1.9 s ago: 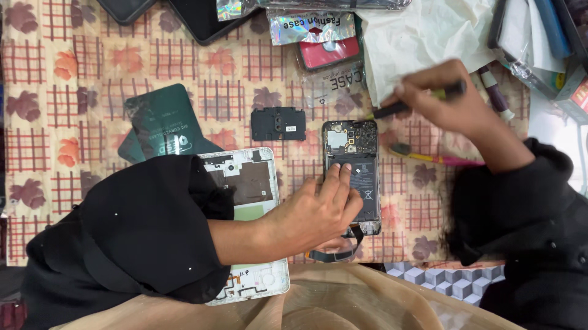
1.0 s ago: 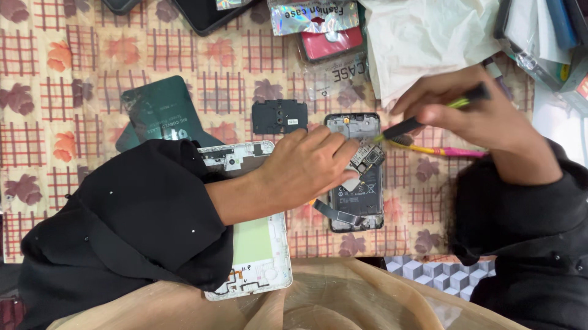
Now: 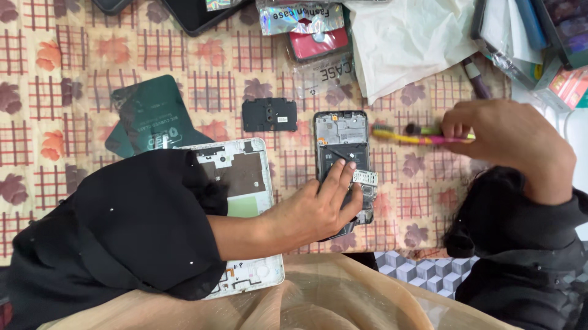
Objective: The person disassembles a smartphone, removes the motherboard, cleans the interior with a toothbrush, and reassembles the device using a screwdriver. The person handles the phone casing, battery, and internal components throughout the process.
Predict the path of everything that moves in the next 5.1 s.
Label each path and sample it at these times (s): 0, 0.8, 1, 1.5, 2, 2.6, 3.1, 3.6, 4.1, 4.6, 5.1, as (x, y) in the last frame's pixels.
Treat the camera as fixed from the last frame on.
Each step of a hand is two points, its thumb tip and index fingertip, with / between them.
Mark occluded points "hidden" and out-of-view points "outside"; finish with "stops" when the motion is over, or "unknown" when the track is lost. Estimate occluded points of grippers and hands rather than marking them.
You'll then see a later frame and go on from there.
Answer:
black and green screwdriver: (432, 131) hidden hidden hidden (416, 177) stops
pink and yellow toothbrush: (430, 139) (394, 133) (386, 117) (387, 118) (391, 128) (410, 121) (415, 130) (421, 131) (417, 134) (393, 124) (395, 123)
right hand: (443, 147)/(452, 137) (414, 137)/(409, 123) (413, 127)/(403, 116) (411, 125)/(406, 116) (406, 134)/(402, 131) (421, 134)/(416, 117) (427, 141)/(422, 128) (437, 144)/(432, 129) (433, 143)/(426, 127) (416, 131)/(411, 116) (412, 130)/(405, 117)

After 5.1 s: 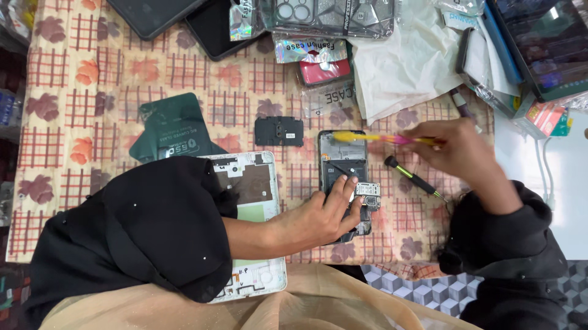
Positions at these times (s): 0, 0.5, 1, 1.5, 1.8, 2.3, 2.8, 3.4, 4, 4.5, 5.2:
pink and yellow toothbrush: (393, 138) (396, 136) (424, 126) (444, 110) stops
phone motherboard: (367, 193) (368, 193) (364, 185) (360, 154) (357, 123) (348, 137) (345, 139) (340, 139) (345, 140) stops
left hand: (339, 210)/(354, 192) (340, 208)/(356, 193) (339, 204)/(353, 187) (340, 147)/(353, 130) (326, 118)/(332, 97) (328, 139)/(329, 125) (325, 136)/(329, 125) (327, 146)/(325, 133) (322, 157)/(336, 148) stops
right hand: (409, 145)/(403, 133) (415, 139)/(403, 139) (435, 126)/(431, 121) (377, 174)/(371, 145) (378, 134)/(380, 109) (366, 148)/(364, 121) (365, 152)/(362, 123) (362, 152)/(352, 135) (358, 160)/(356, 153) stops

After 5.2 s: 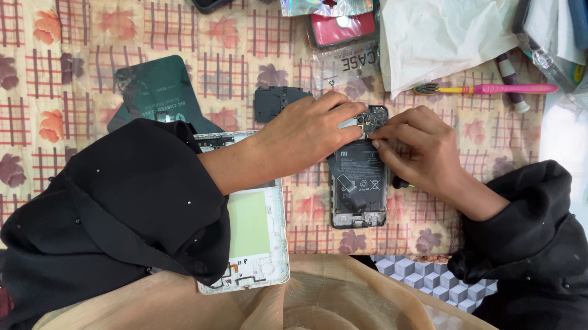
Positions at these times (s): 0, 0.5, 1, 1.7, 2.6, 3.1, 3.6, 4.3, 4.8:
left hand: (333, 140)/(349, 132) (335, 137)/(348, 132) (337, 143)/(366, 129) (337, 134)/(377, 104) (344, 136)/(369, 116) (352, 150)/(368, 121) (347, 147)/(369, 121) (336, 154)/(339, 150) (346, 144)/(349, 134)
right hand: (381, 144)/(376, 134) (383, 148)/(377, 137) (378, 149)/(380, 140) (376, 142)/(375, 135) (378, 147)/(385, 137) (376, 145)/(379, 138) (384, 167)/(374, 138) (388, 161)/(380, 145) (370, 183)/(355, 165)

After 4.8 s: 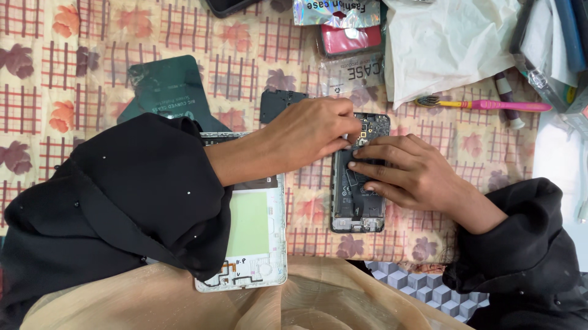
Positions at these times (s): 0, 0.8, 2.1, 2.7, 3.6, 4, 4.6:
left hand: (346, 147)/(350, 136) (320, 144)/(315, 146) (315, 148)/(332, 143) (335, 141)/(341, 142) (332, 151)/(341, 150) (329, 140)/(332, 140) (333, 135)/(345, 141)
right hand: (367, 186)/(353, 167) (367, 186)/(354, 167) (389, 217)/(363, 182) (390, 215)/(363, 185) (392, 214)/(365, 185) (391, 214)/(365, 184) (414, 195)/(406, 173)

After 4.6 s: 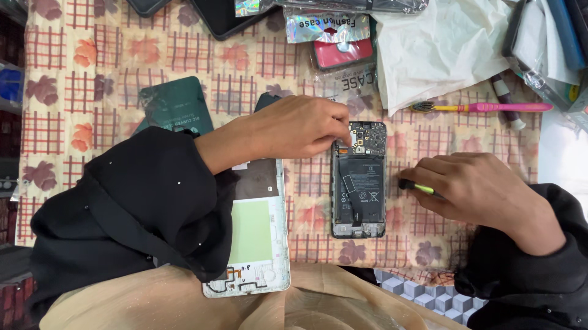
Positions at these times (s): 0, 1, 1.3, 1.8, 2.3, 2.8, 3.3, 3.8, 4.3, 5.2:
black and green screwdriver: (428, 190) (429, 167) (425, 175) (426, 166) (423, 167) (424, 163) (425, 166) (426, 164) (425, 163) (419, 132)
black motherboard cover plate: (268, 101) (268, 101) (268, 101) (268, 101) (285, 120) (360, 135) (361, 134) (361, 134) (357, 137) (357, 146)
left hand: (329, 140)/(341, 145) (335, 147)/(343, 132) (335, 158)/(336, 142) (332, 143)/(337, 126) (266, 131)/(280, 93) (352, 159)/(348, 114) (352, 161)/(358, 118) (352, 156)/(357, 121) (351, 156)/(357, 126) (352, 157)/(353, 131)
right hand: (413, 194)/(404, 173) (411, 178)/(425, 155) (411, 186)/(410, 171) (403, 181)/(437, 154) (401, 182)/(437, 155) (401, 180)/(421, 158) (407, 179)/(435, 147) (407, 176)/(435, 152) (407, 177)/(446, 148) (436, 131)/(399, 131)

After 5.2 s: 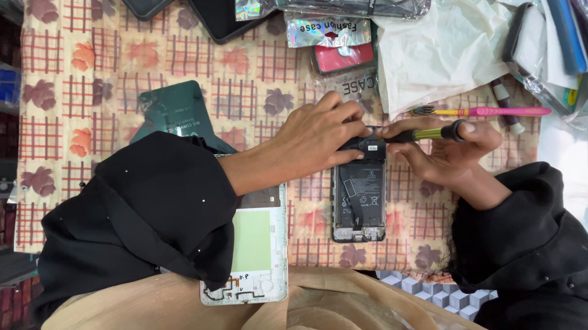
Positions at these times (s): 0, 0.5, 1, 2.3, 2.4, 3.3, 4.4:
black and green screwdriver: (423, 135) (405, 139) (394, 150) (420, 119) (419, 112) (418, 128) (420, 134)
left hand: (356, 159)/(357, 133) (358, 159)/(360, 130) (356, 158)/(360, 128) (355, 154)/(365, 128) (354, 155)/(364, 128) (343, 165)/(367, 118) (337, 164)/(366, 117)
right hand: (440, 134)/(402, 134) (391, 153)/(404, 127) (378, 155)/(400, 148) (386, 135)/(451, 96) (397, 135)/(447, 97) (398, 152)/(445, 127) (389, 144)/(450, 117)

